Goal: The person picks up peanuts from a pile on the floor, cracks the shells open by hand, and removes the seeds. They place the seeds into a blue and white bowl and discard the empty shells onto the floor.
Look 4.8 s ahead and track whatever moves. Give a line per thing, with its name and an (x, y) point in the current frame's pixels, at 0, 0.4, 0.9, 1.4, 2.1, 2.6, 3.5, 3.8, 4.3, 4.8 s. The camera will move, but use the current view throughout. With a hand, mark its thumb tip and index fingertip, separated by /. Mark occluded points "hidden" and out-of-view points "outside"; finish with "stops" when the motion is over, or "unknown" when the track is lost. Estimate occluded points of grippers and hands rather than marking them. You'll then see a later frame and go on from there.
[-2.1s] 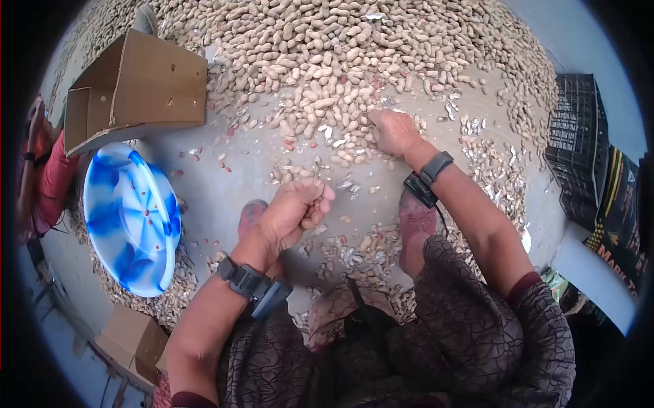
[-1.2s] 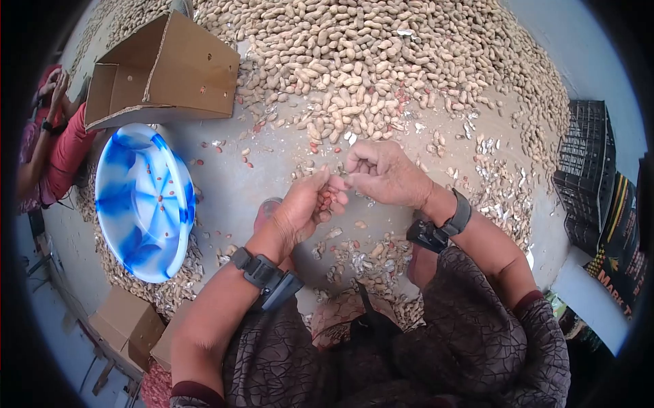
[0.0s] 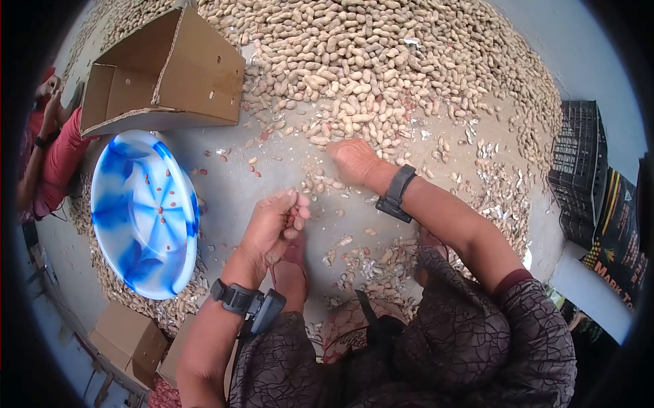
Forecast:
handful of red peanut seeds: (291, 216) (303, 211) (299, 218) (314, 210) (315, 215) (319, 220) (250, 278) (191, 374) (247, 369) (366, 253)
left hand: (291, 190)/(304, 203) (302, 180)/(317, 195) (304, 189)/(312, 207) (305, 180)/(322, 197) (314, 189)/(323, 202) (317, 194)/(326, 205) (255, 188)/(271, 199) (187, 266)/(206, 272) (240, 261)/(261, 274) (337, 174)/(346, 193)
right hand: (342, 163)/(338, 158) (324, 173)/(330, 174) (348, 161)/(345, 158) (327, 191)/(326, 192) (378, 165)/(360, 145) (413, 153)/(410, 146) (463, 187)/(465, 183) (510, 226)/(513, 221) (483, 240)/(484, 235) (465, 194)/(467, 191)

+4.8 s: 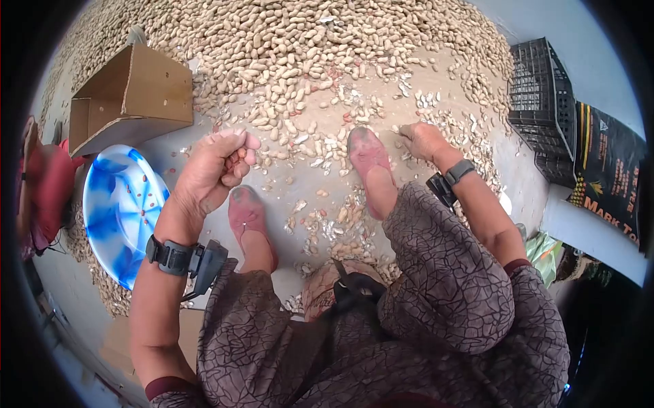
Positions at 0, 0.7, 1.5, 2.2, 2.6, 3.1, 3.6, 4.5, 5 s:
handful of red peanut seeds: (235, 161) (289, 180) (275, 190) (251, 196) (212, 190) (148, 212) (140, 193) stops
tan peanut pod: hidden hidden hidden hidden hidden (315, 138) (285, 133) (293, 138) (295, 137)
left hand: (242, 129)/(253, 143) (295, 156)/(305, 170) (281, 164)/(292, 177) (257, 172)/(269, 183) (215, 165)/(225, 176) (127, 207)/(123, 208) (284, 139)/(293, 125) (298, 160)/(309, 148) (294, 162)/(308, 138)
right hand: (404, 141)/(406, 138) (347, 125)/(345, 123) (341, 124)/(346, 122) (321, 150)/(316, 149) (332, 153)/(326, 151) (317, 141)/(317, 139) (293, 137)/(289, 133) (284, 148)/(272, 142) (289, 149)/(273, 143)

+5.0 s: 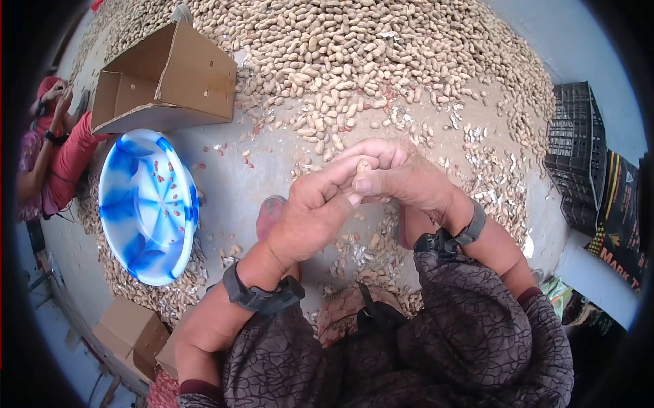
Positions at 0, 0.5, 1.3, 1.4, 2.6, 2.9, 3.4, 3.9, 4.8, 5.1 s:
tan peanut pod: (364, 168) (364, 169) (326, 137) (324, 137) (336, 171) (328, 195) (320, 194) (326, 198) hidden hidden
left hand: (358, 195)/(375, 170) (365, 193)/(374, 171) (322, 139)/(339, 120) (320, 139)/(338, 122) (311, 172)/(328, 158) (333, 198)/(345, 177) (324, 204)/(340, 196) (306, 202)/(324, 194) (312, 176)/(324, 170) (314, 167)/(324, 166)
right hand: (361, 184)/(337, 169) (353, 189)/(338, 169) (327, 133)/(322, 148) (327, 132)/(321, 146) (341, 160)/(340, 162) (329, 196)/(335, 199) (333, 211)/(335, 206) (345, 218)/(344, 208) (372, 155)/(371, 149) (357, 164)/(361, 159)

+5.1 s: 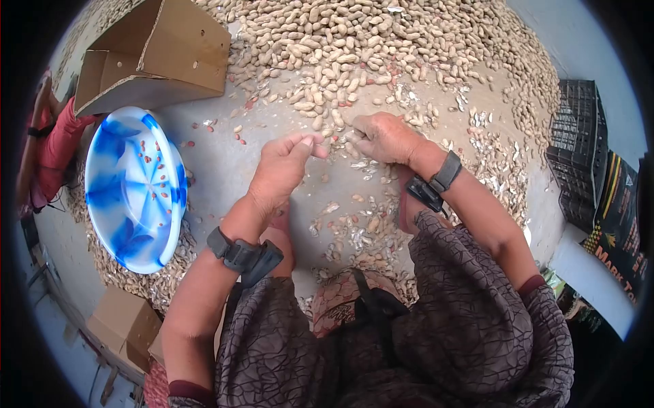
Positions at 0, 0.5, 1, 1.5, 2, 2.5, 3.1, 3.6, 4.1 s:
tan peanut pod: (357, 134) (334, 165) (342, 150) (353, 145) (346, 144) (347, 138) (352, 140) (347, 144) (331, 96)
left hand: (313, 143)/(324, 142) (330, 172)/(339, 166) (340, 164)/(356, 150) (355, 176)/(367, 151) (358, 179)/(368, 149) (357, 168)/(368, 143) (349, 178)/(356, 152) (339, 148)/(355, 143) (328, 94)/(341, 94)
right hand: (359, 141)/(364, 136) (345, 166)/(339, 155) (339, 166)/(316, 141) (343, 161)/(323, 142) (341, 157)/(321, 147) (339, 149)/(323, 145) (342, 159)/(321, 146) (332, 163)/(337, 156) (336, 93)/(343, 115)

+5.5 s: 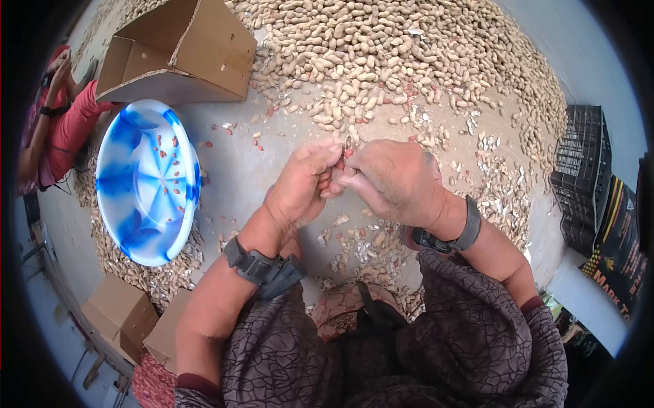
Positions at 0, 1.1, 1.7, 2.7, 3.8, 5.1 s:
tan peanut pod: (346, 163) (343, 173) (339, 175) (329, 181) (341, 207) hidden
left hand: (337, 146)/(347, 154) (343, 171)/(353, 170) (342, 179)/(353, 179) (336, 185)/(347, 183) (321, 183)/(331, 184) (312, 204)/(308, 215)
right hand: (353, 179)/(359, 169) (356, 177)/(339, 166) (343, 183)/(342, 176) (343, 196)/(345, 189) (351, 207)/(353, 199) (345, 187)/(347, 182)

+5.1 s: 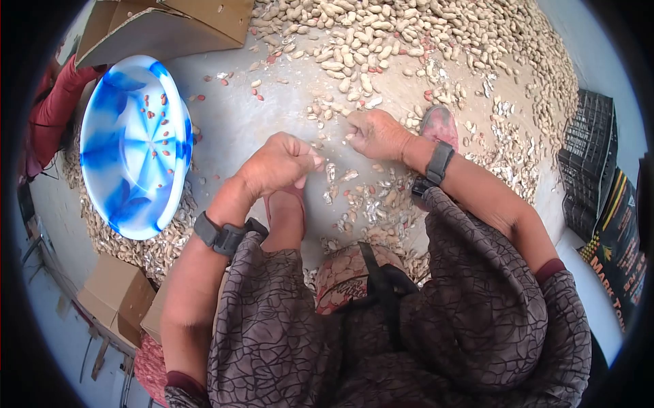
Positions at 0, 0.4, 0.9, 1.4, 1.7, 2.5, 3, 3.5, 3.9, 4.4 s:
tan peanut pod: (349, 131) (344, 124) (368, 117) (389, 110) (394, 113) (410, 112) (408, 106) (407, 99) (393, 103) (396, 111)
left hand: (322, 157)/(317, 170) (341, 129)/(348, 133) (354, 124)/(373, 116) (382, 117)/(391, 112) (389, 118)/(396, 118) (405, 112)/(409, 115) (401, 106)/(402, 117) (407, 92)/(411, 110) (379, 86)/(392, 103) (388, 94)/(396, 110)
right hand: (356, 139)/(358, 135) (349, 130)/(354, 123) (377, 115)/(372, 111) (405, 110)/(394, 105) (410, 114)/(399, 113) (418, 111)/(413, 112) (418, 102)/(416, 110) (415, 101)/(411, 107) (417, 107)/(409, 111) (412, 100)/(400, 96)

